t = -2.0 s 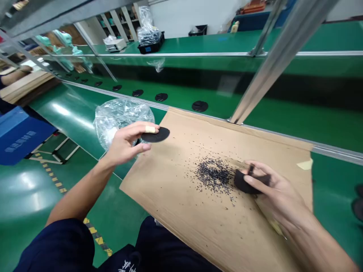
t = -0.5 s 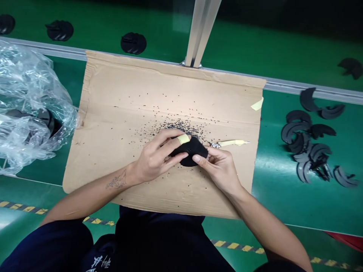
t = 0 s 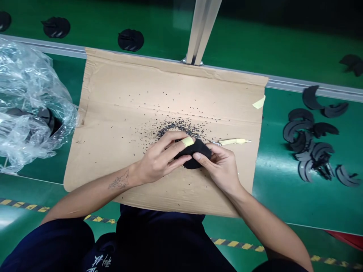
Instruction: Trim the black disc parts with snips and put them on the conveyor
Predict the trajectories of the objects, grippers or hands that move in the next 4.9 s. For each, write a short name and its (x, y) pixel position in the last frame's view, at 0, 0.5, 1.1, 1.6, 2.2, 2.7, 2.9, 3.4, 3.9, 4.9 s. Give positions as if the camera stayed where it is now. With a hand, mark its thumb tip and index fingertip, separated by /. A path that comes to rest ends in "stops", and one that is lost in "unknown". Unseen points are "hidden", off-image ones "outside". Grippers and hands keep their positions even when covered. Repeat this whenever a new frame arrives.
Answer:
black plastic disc: (187, 153) (188, 157) (187, 166) (188, 164) (174, 148) (174, 146) (177, 149) (176, 151) (176, 153) (186, 154)
black crescent-shaped part: (200, 150) (194, 156) (191, 163) (194, 162) (176, 146) (178, 144) (180, 146) (181, 149) (181, 150) (190, 152)
yellow-handled snips: (226, 143) (226, 143) (226, 143) (226, 143) (222, 149) (207, 150) (207, 153) (207, 155) (207, 156) (213, 158)
left hand: (189, 155)/(196, 140) (191, 159)/(193, 147) (189, 162)/(192, 157) (192, 165)/(196, 156) (184, 150)/(182, 140) (184, 148)/(182, 140) (187, 153)/(186, 143) (188, 156)/(188, 146) (190, 159)/(191, 147) (189, 158)/(190, 150)
right hand: (192, 154)/(197, 156) (193, 158)/(191, 152) (191, 161)/(185, 157) (189, 162)/(185, 159) (219, 155)/(222, 135) (198, 154)/(195, 140) (198, 158)/(199, 144) (199, 159)/(202, 144) (200, 159)/(199, 145) (199, 159)/(204, 147)

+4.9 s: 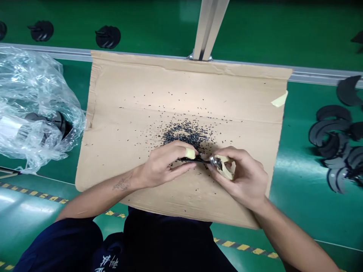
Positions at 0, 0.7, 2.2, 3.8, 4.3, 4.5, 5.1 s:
black plastic disc: (192, 159) (195, 164) (152, 55) (113, 34) stops
black crescent-shaped part: (197, 159) (200, 160) hidden (114, 31) stops
yellow-handled snips: (223, 165) (223, 163) (238, 149) stops
black plastic disc: hidden hidden hidden hidden (74, 117) (78, 114) (127, 155)
black crescent-shaped part: (358, 39) (358, 39) (358, 39) hidden hidden (238, 131) (200, 148)
left hand: (195, 165)/(196, 157) (189, 159)/(201, 152) (148, 57)/(159, 56) (60, 117)/(51, 112) (55, 117)/(59, 111) (83, 119)/(85, 109) (130, 149)/(136, 148)
right hand: (207, 166)/(212, 154) (214, 161)/(212, 149) (229, 151)/(231, 138) unknown

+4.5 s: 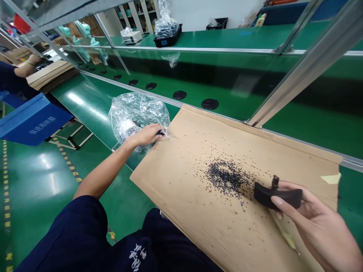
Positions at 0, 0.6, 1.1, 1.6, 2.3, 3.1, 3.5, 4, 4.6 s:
black plastic disc: (160, 132) (205, 168) (234, 193) (232, 195) (236, 198) (234, 203) (238, 200) (227, 208) (223, 210)
black crescent-shaped part: (277, 196) (233, 194) (235, 201) (236, 206) (235, 216) (230, 216) (232, 215) (221, 222) (220, 229)
left hand: (162, 136)/(164, 131) (214, 165)/(207, 167) (241, 188)/(243, 180) (240, 191)/(244, 183) (242, 206)/(249, 193) (241, 205)/(242, 201) (240, 192)/(248, 199) (240, 206)/(235, 204) (238, 210)/(232, 207)
right hand: (267, 191)/(270, 184) (243, 194)/(240, 188) (237, 194)/(236, 194) (233, 193)/(235, 196) (237, 199)/(239, 201) (233, 202)/(238, 207) (234, 203)/(240, 206) (235, 209)/(232, 204) (236, 212)/(235, 210)

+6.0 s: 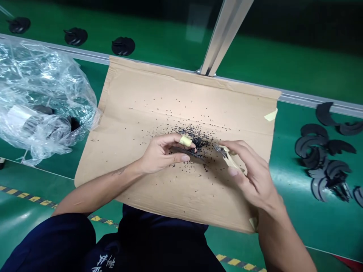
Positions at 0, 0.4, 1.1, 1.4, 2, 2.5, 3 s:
yellow-handled snips: (230, 159) (217, 163) (216, 155) (220, 156) (231, 158) (220, 162) (219, 167)
black plastic disc: (187, 153) (183, 152) (182, 152) (182, 147) (188, 156) (190, 158) (194, 164)
black crescent-shaped part: (192, 150) (189, 151) (187, 151) (189, 145) (193, 154) (194, 156) (196, 161)
left hand: (193, 159)/(193, 146) (194, 162)/(195, 150) (195, 159)/(197, 147) (192, 153)/(192, 141) (188, 156)/(197, 150) (190, 158)/(198, 152) (191, 160)/(199, 157)
right hand: (225, 163)/(218, 144) (209, 165)/(210, 147) (209, 158)/(210, 143) (205, 160)/(211, 147) (218, 157)/(217, 146) (213, 159)/(210, 148) (216, 157)/(211, 153)

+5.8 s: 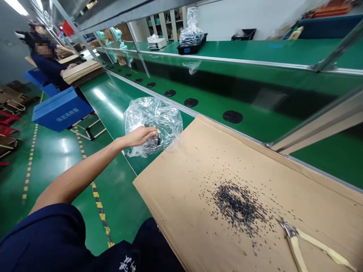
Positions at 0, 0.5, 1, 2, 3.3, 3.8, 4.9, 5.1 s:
black plastic disc: hidden (153, 142) (193, 157) (250, 236) (251, 243) (250, 251) (244, 251) (239, 254)
black crescent-shaped part: hidden hidden outside (278, 253) (262, 251) (259, 255) (255, 253) (250, 257)
left hand: (155, 133)/(156, 138) (152, 139)/(149, 140) (192, 148)/(190, 145) (255, 234)/(265, 228) (259, 252)/(265, 242) (260, 262)/(264, 252) (261, 250)/(254, 246) (262, 263)/(252, 255)

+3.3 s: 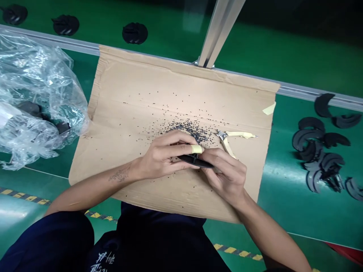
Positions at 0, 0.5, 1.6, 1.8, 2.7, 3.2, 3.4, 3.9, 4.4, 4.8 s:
yellow-handled snips: (231, 141) (231, 141) (231, 141) (231, 141) (231, 141) (231, 141) (231, 140) (220, 154) (217, 155) (215, 151)
black plastic disc: (194, 160) (194, 167) (188, 170) (185, 176) (185, 179) (190, 156) (189, 149) (183, 145) (183, 147) (183, 148)
black crescent-shaped part: (201, 161) (200, 166) (195, 167) (193, 172) (193, 176) (195, 156) (194, 147) (189, 143) stops
left hand: (199, 164)/(202, 153) (201, 170)/(203, 161) (198, 162)/(196, 161) (201, 171)/(196, 169) (198, 179)/(197, 175) (199, 167)/(202, 153) (196, 154)/(198, 144) (193, 153)/(194, 140) (194, 156)/(195, 144) (195, 151)/(200, 140)
right hand: (199, 161)/(195, 157) (196, 163)/(195, 164) (200, 164)/(201, 164) (198, 172)/(198, 171) (198, 177)/(199, 178) (209, 165)/(214, 147) (225, 149)/(233, 128) (216, 159)/(211, 139) (210, 158)/(210, 141) (209, 151)/(212, 136)

